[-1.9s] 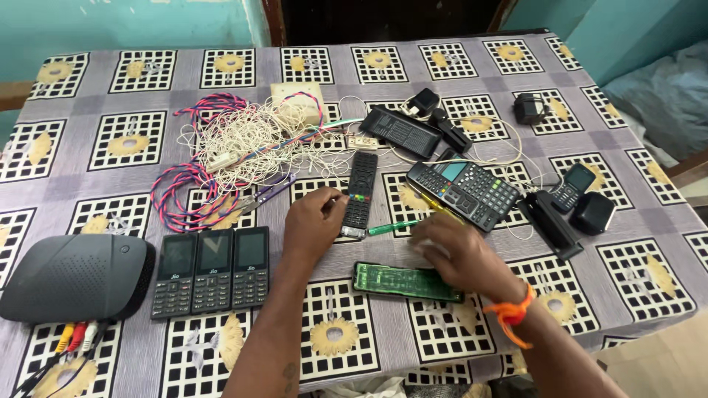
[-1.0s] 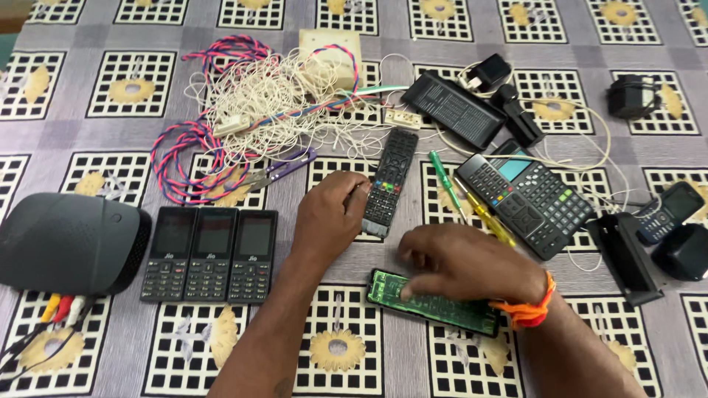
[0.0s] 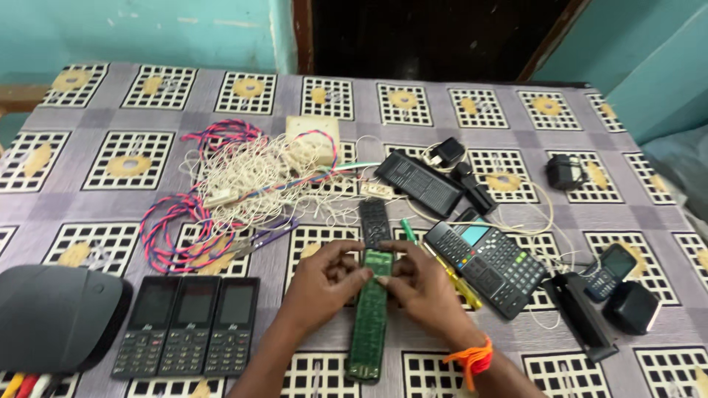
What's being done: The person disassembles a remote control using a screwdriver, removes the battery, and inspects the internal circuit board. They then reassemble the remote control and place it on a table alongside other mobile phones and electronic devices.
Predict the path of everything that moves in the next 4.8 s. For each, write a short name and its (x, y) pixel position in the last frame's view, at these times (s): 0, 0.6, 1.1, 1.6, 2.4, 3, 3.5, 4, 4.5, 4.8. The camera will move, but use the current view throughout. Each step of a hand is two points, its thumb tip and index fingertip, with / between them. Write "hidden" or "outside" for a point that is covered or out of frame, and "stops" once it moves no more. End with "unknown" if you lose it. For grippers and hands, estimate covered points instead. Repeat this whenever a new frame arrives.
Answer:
remote back shell with green circuit board: (371, 315) (339, 289) (336, 283) (339, 283) (333, 288) (329, 294) (334, 298) (336, 290) (339, 275) (344, 287)
black remote front shell with keypad: (376, 229) (379, 242) (386, 242) (392, 227) (353, 262) (348, 266) (356, 262) (356, 261) (361, 257) (381, 250)
left hand: (365, 272)/(366, 248) (337, 251)/(335, 241) (325, 245)/(325, 231) (323, 242)/(329, 222) (294, 231)/(312, 210) (289, 230)/(307, 207) (297, 240)/(311, 212) (305, 247)/(314, 214) (304, 238)/(316, 212) (314, 237)/(323, 224)
right hand: (382, 282)/(381, 245) (369, 285)/(380, 254) (396, 275)/(404, 245) (411, 255)/(408, 227) (378, 286)/(364, 262) (372, 292)/(359, 268) (359, 309)/(363, 249) (354, 307)/(360, 253) (372, 292)/(367, 251) (403, 258)/(377, 259)

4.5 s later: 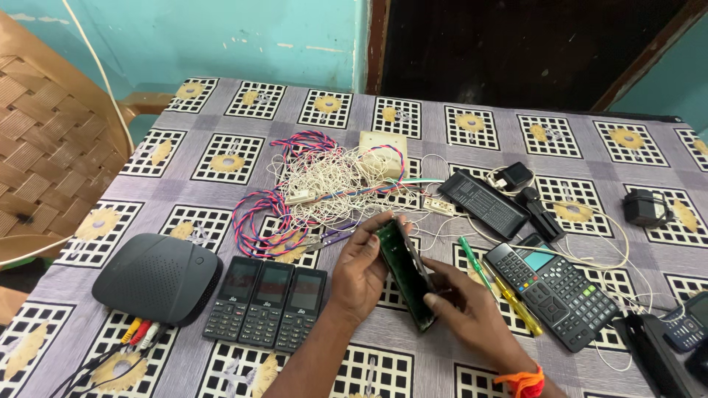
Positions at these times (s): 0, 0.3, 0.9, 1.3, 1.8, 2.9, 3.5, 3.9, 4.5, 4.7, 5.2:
remote back shell with green circuit board: (405, 274) (410, 286) (438, 293) stops
black remote front shell with keypad: (418, 269) (439, 263) (445, 266) (440, 269) (438, 285) (437, 279) (441, 287) (437, 284) (462, 296) (463, 300) (453, 275)
left hand: (374, 238)/(387, 217) (379, 241)/(389, 230) (364, 235)/(375, 224) (375, 235)/(380, 224) (394, 251)/(399, 243) (410, 266)/(411, 257) (423, 278)/(424, 269) (427, 284)/(426, 269) (427, 298)/(423, 302) (432, 303)/(428, 307) (419, 277)/(409, 264)
right hand: (430, 298)/(428, 260) (463, 270)/(436, 269) (467, 266)/(450, 268) (461, 269)/(445, 273) (458, 279)/(442, 286) (446, 297)/(454, 284) (446, 293)/(460, 284) (448, 290)/(464, 285) (463, 299)/(494, 294) (462, 305)/(499, 301) (471, 285)/(489, 278)

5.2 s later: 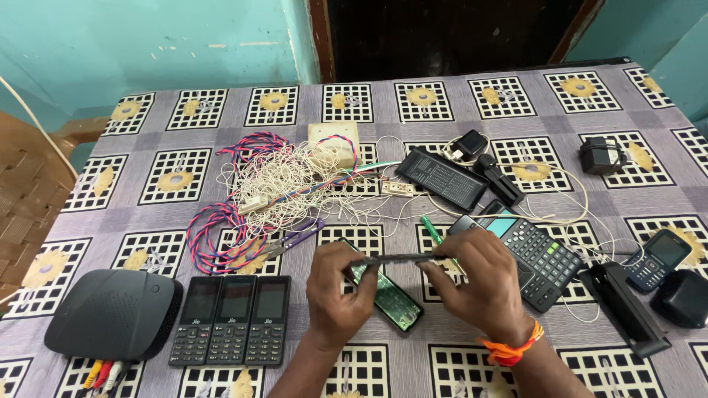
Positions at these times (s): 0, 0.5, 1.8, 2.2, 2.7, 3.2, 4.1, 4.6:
black remote front shell with keypad: (404, 259) (394, 254) (381, 243) (384, 243) (384, 237) (389, 239) (379, 253) (342, 232)
left hand: (373, 266)/(357, 256) (375, 258)/(361, 227) (384, 267)/(364, 225) (386, 273)/(379, 235) (392, 280)/(374, 229) (391, 282)/(374, 228) (377, 272)/(384, 228) (347, 254)/(345, 207)
right hand: (424, 265)/(439, 255) (418, 253)/(426, 254) (405, 277)/(400, 248) (402, 274)/(403, 245) (401, 283)/(402, 244) (405, 277)/(408, 246) (413, 280)/(401, 261) (481, 241)/(484, 236)

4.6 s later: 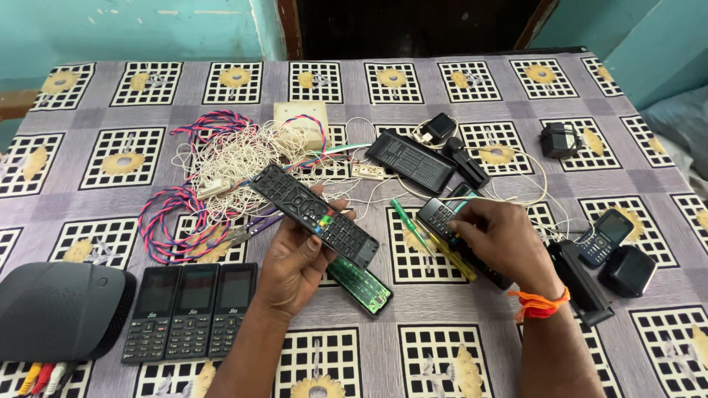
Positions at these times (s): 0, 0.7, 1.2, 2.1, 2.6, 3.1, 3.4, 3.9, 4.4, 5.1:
black remote front shell with keypad: (315, 216) (315, 212) (327, 215) (347, 225) stops
green screwdriver: (410, 224) (394, 219) (401, 206) (392, 246) (388, 248) (398, 243) (397, 244) (400, 243) (407, 238) (416, 233)
left hand: (320, 238)/(319, 190) (301, 225)/(325, 198) (311, 227)/(334, 202) (331, 236)/(351, 213) (329, 235)/(350, 213) (328, 236)/(351, 213) (329, 236)/(353, 213) (331, 239)/(356, 217) (333, 240)/(354, 213) (346, 250)/(348, 203)
right hand: (455, 225)/(459, 219) (413, 238)/(420, 235) (417, 229)/(411, 221) (396, 254)/(391, 246) (395, 255)/(390, 247) (401, 252)/(396, 244) (399, 252)/(394, 244) (399, 252)/(394, 243) (406, 249)/(402, 241) (440, 234)/(409, 242)

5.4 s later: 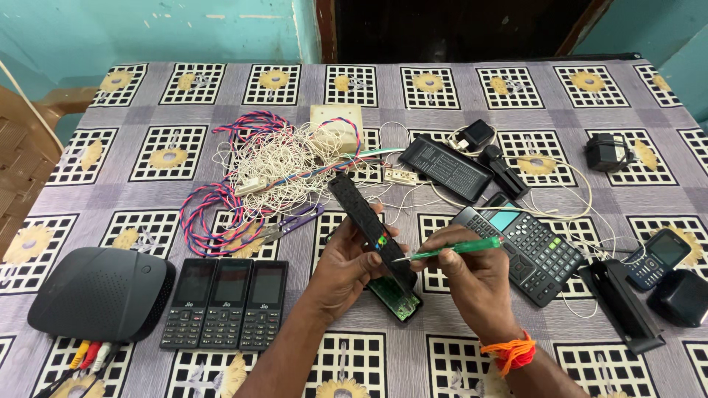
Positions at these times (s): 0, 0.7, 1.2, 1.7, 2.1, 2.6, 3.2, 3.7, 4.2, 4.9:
black remote front shell with keypad: (374, 233) (377, 236) (375, 234) (384, 235) (390, 232) (388, 232) (350, 208) (337, 203) (345, 207) (348, 210)
green screwdriver: (454, 249) (446, 250) (439, 253) (436, 247) (432, 238) (431, 240) (419, 239) (449, 229) (461, 217) (461, 216)
left hand: (381, 256)/(377, 209) (383, 257)/(379, 212) (384, 255)/(378, 215) (385, 250)/(384, 226) (378, 243)/(388, 244) (376, 243)/(384, 245) (341, 220)/(347, 220) (327, 215)/(332, 216) (336, 219)/(341, 221) (341, 220)/(347, 222)
right hand: (443, 251)/(428, 246) (435, 251)/(421, 250) (419, 270)/(416, 261) (421, 261)/(414, 254) (422, 256)/(412, 253) (420, 255)/(411, 252) (431, 253)/(423, 234) (454, 237)/(456, 228) (455, 224)/(456, 211) (452, 223)/(458, 213)

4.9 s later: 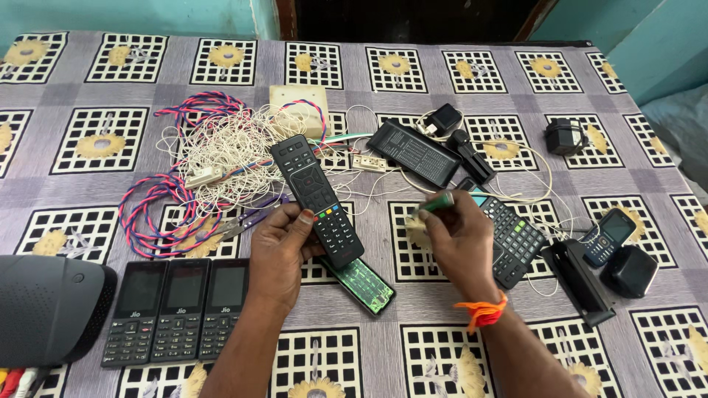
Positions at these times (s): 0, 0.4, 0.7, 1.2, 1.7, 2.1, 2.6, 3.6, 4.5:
remote back shell with green circuit board: (354, 275) (354, 275) (354, 275) (354, 275) (354, 275) (354, 275) (354, 275) (334, 274) (326, 277)
black remote front shell with keypad: (316, 201) (316, 201) (315, 201) (310, 196) (310, 197) (314, 201) (333, 208) (351, 231) (342, 262)
green screwdriver: (433, 206) (431, 209) (432, 208) (422, 228) (434, 214) (428, 214) (397, 248) (384, 247) (384, 247)
left hand: (309, 212)/(315, 214) (308, 213)/(312, 216) (309, 213)/(313, 215) (302, 208)/(308, 212) (302, 208)/(308, 213) (307, 211)/(314, 213) (326, 218)/(331, 217) (285, 219)/(287, 214) (286, 228)/(288, 226)
right hand: (424, 213)/(429, 202) (426, 213)/(432, 202) (420, 213)/(427, 202) (420, 228)/(414, 218) (433, 213)/(430, 205) (429, 216)/(424, 205) (408, 237)/(398, 224) (372, 278)/(379, 234) (357, 308)/(362, 261)

